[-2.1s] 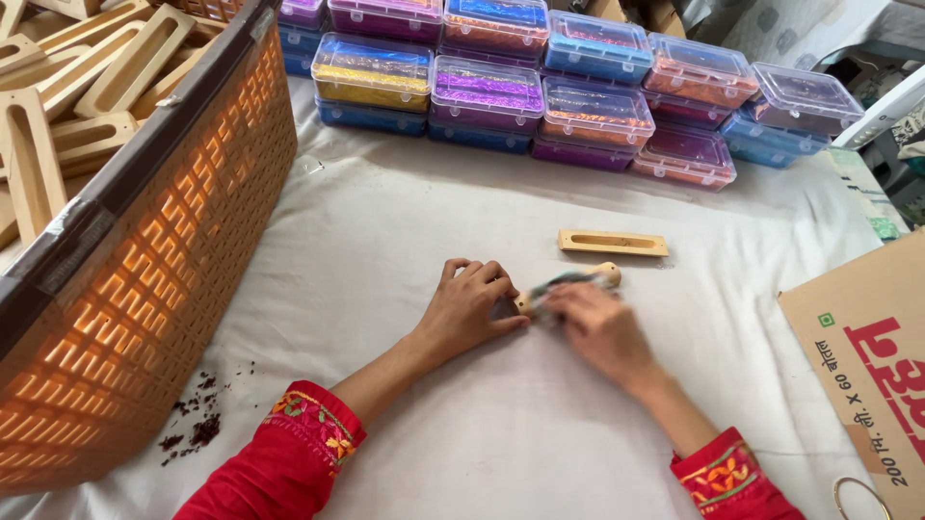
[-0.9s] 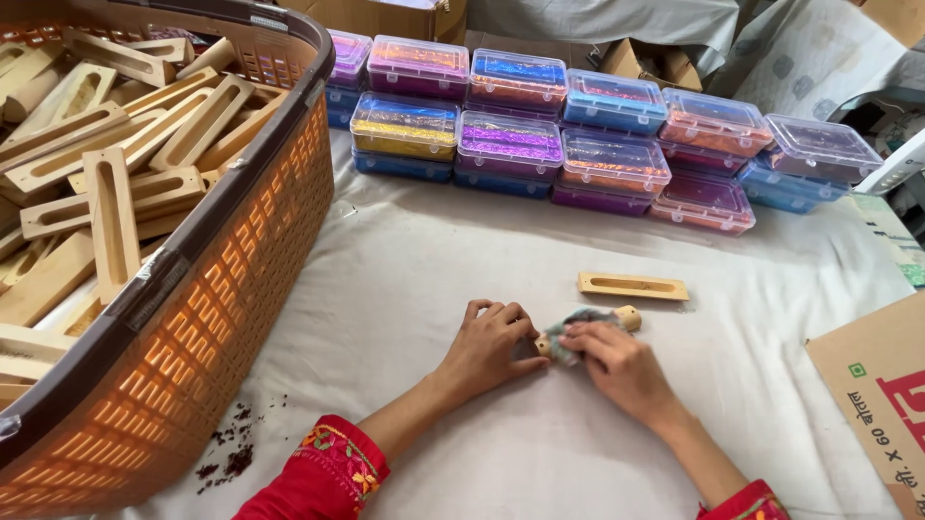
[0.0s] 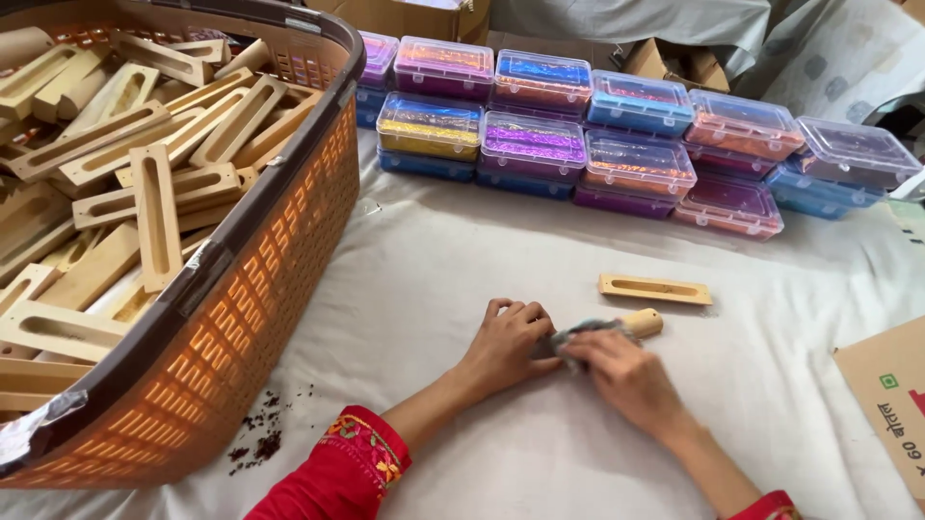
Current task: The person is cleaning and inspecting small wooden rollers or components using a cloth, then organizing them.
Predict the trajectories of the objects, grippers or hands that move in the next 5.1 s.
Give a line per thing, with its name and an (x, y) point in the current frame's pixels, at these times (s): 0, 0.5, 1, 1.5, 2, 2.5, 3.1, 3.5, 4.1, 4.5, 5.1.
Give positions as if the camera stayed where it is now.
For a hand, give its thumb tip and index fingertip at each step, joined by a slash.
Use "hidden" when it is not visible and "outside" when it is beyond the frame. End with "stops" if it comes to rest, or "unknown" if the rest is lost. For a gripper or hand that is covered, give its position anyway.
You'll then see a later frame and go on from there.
blue-grey patterned cloth: (585, 338) (601, 334) (624, 320) (612, 322) (592, 328) (581, 331) (630, 314) (627, 311) (633, 321) (618, 322) (603, 337)
right hand: (594, 360)/(575, 346) (613, 352)/(595, 337) (622, 347)/(607, 331) (620, 345)/(602, 327) (610, 352)/(590, 333) (601, 353)/(581, 338) (637, 338)/(619, 322) (615, 347)/(604, 322) (622, 352)/(603, 324) (617, 351)/(598, 325) (587, 367)/(569, 339)

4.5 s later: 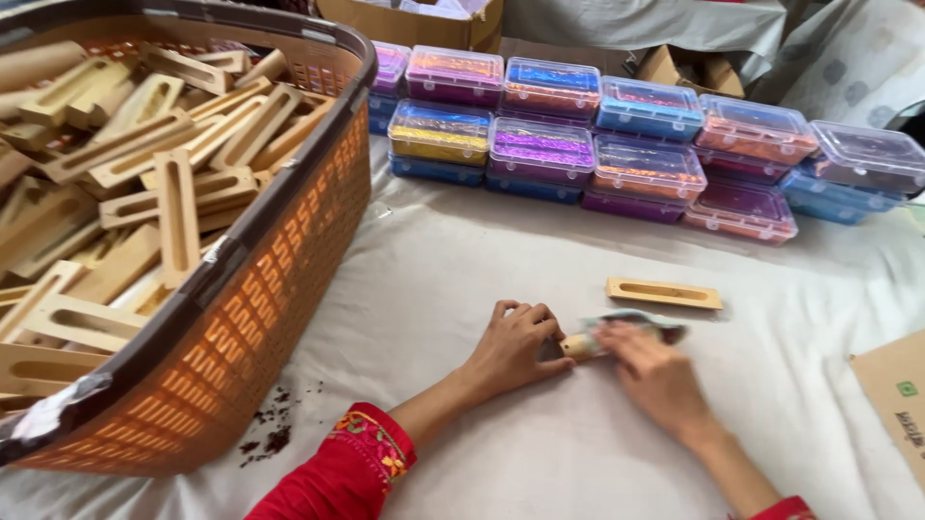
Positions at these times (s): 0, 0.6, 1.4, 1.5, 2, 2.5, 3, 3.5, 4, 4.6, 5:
blue-grey patterned cloth: (626, 328) (609, 342) (645, 329) (627, 333) (622, 347) (624, 336) (639, 328) (640, 322) (646, 327) (640, 333) (625, 335)
left hand: (571, 368)/(556, 342) (568, 362)/(555, 342) (572, 356)/(566, 345) (572, 357)/(567, 346) (574, 361)/(570, 326) stops
right hand: (625, 357)/(605, 330) (593, 373)/(575, 344) (625, 355)/(613, 339) (611, 359)/(595, 341) (616, 360)/(602, 346) (627, 350)/(611, 336) (634, 347)/(621, 337) (631, 350)/(618, 339) (627, 351)/(615, 339) (619, 354)/(603, 341) (605, 359)/(590, 343)

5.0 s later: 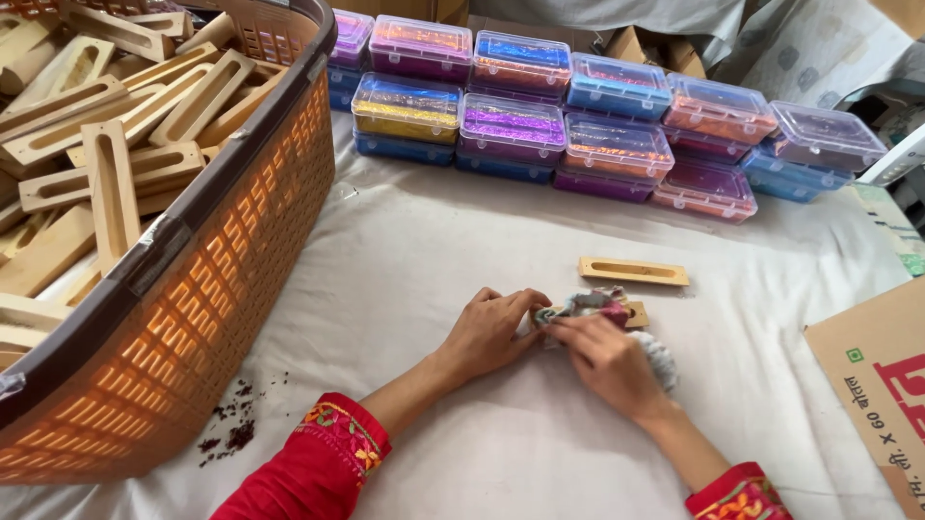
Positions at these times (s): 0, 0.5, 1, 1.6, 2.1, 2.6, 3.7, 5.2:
blue-grey patterned cloth: (596, 315) (608, 308) (598, 298) (626, 294) (627, 307) (600, 313) (591, 309) (600, 310)
left hand: (545, 333)/(542, 304) (541, 334)/(542, 304) (531, 330)/(529, 288) (533, 329)/(536, 297) (538, 334)/(539, 304) (536, 337)/(540, 307) (537, 340)/(523, 318) (547, 345)/(532, 318)
right hand: (576, 339)/(561, 324) (595, 328)/(580, 316) (598, 331)/(577, 301) (617, 322)/(594, 296) (605, 326)/(586, 305) (589, 331)/(568, 315) (576, 339)/(560, 318) (584, 341)/(564, 318)

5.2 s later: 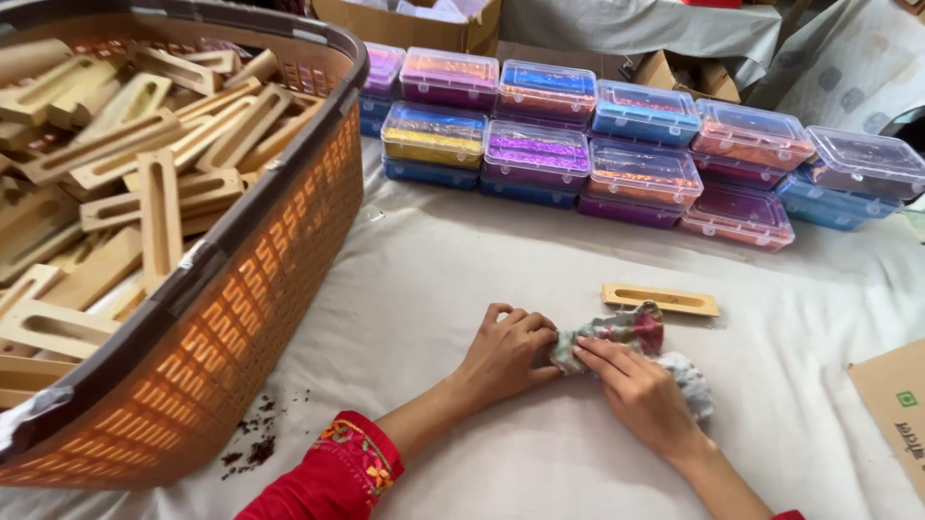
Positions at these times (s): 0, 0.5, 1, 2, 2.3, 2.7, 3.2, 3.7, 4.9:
slotted wooden handle: (604, 347) (603, 344) (598, 349) (596, 334) (596, 337) (600, 332) (594, 325) (550, 286) (549, 290)
slotted wooden handle: (661, 299) (661, 299) (661, 299) (661, 299) (661, 299) (661, 299) (661, 299) (661, 299) (638, 349)
blue-grey patterned cloth: (622, 341) (628, 340) (654, 337) (669, 322) (616, 329) (613, 331) (662, 320) (653, 314) (674, 365)
left hand: (566, 375)/(551, 347) (566, 373)/(552, 347) (566, 366)/(554, 349) (554, 356)/(556, 300) (552, 358)/(558, 301) (551, 354)/(543, 334) (557, 354)/(555, 336) (520, 318)/(516, 294) (603, 377)/(606, 356)
right hand: (605, 372)/(584, 348) (609, 361)/(596, 342) (638, 344)/(621, 319) (653, 346)/(627, 322) (615, 356)/(582, 326) (598, 360)/(565, 337) (666, 337)/(661, 310) (662, 336)/(662, 297) (653, 368)/(648, 346)

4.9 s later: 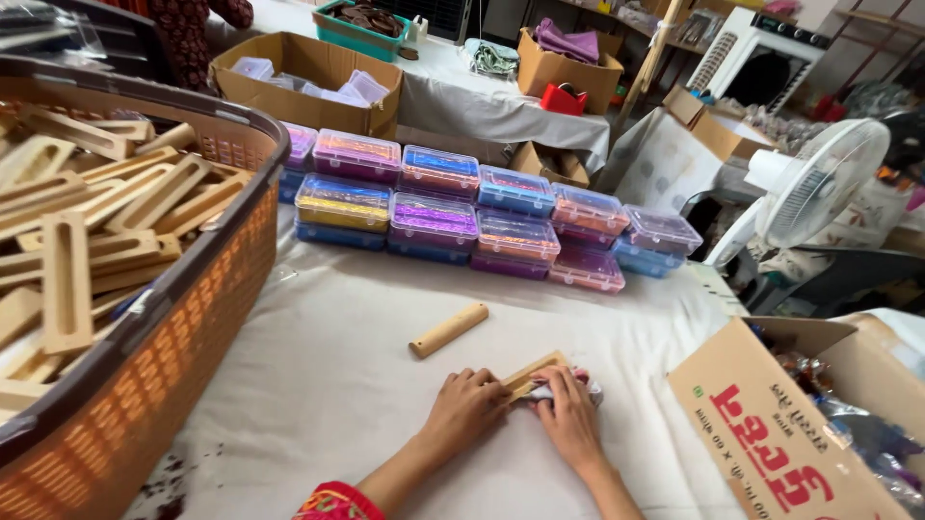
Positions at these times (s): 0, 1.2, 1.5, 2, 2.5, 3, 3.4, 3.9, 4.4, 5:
slotted wooden handle: (529, 378) (508, 376) (507, 369) (513, 379) (514, 383) (508, 388) (510, 382) stops
blue-grey patterned cloth: (558, 390) (551, 388) (539, 369) (494, 364) (487, 380) (503, 372) (517, 362) (515, 360) (520, 366) (489, 381)
left hand: (504, 408)/(506, 388) (477, 389)/(469, 378) (477, 395)/(473, 362) (477, 405)/(466, 339) (475, 409)/(467, 346) (475, 409)/(471, 368) (477, 407)/(463, 391) (476, 405)/(470, 359) stops
right hand: (542, 395)/(537, 375) (544, 403)/(553, 394) (544, 390)/(544, 368) (490, 387)/(487, 371) (499, 400)/(490, 378) (521, 392)/(504, 377) (511, 386)/(514, 376) (520, 386)/(505, 368) (521, 392)/(508, 378) (499, 404)/(483, 390)

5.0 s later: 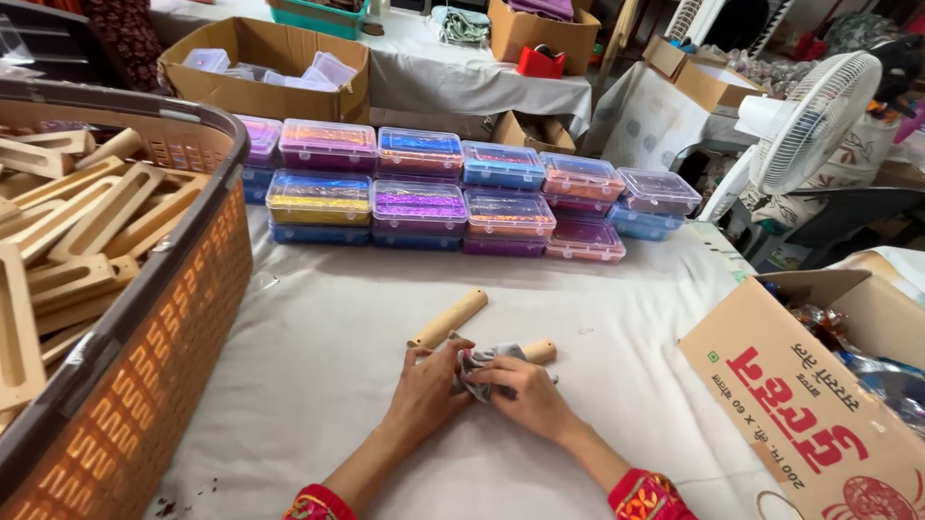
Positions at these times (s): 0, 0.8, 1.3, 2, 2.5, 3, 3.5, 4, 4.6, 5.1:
blue-grey patterned cloth: (490, 364) (527, 340) (513, 348) (515, 336) (518, 337) (527, 333) (536, 332) (537, 332) (546, 323) (532, 329)
left hand: (480, 392)/(472, 345) (480, 389)/(470, 350) (477, 382)/(466, 359) (477, 380)/(465, 363) (460, 365)/(468, 358) (475, 371)/(466, 348) (477, 374)/(464, 348) stops
right hand: (503, 386)/(484, 374) (523, 369)/(508, 359) (514, 378)/(498, 361) (528, 366)/(512, 350) (534, 355)/(520, 343) (526, 357)/(522, 343) (541, 354)/(535, 345) (539, 353)/(534, 343) (550, 353)/(537, 342) (541, 355)/(535, 348)

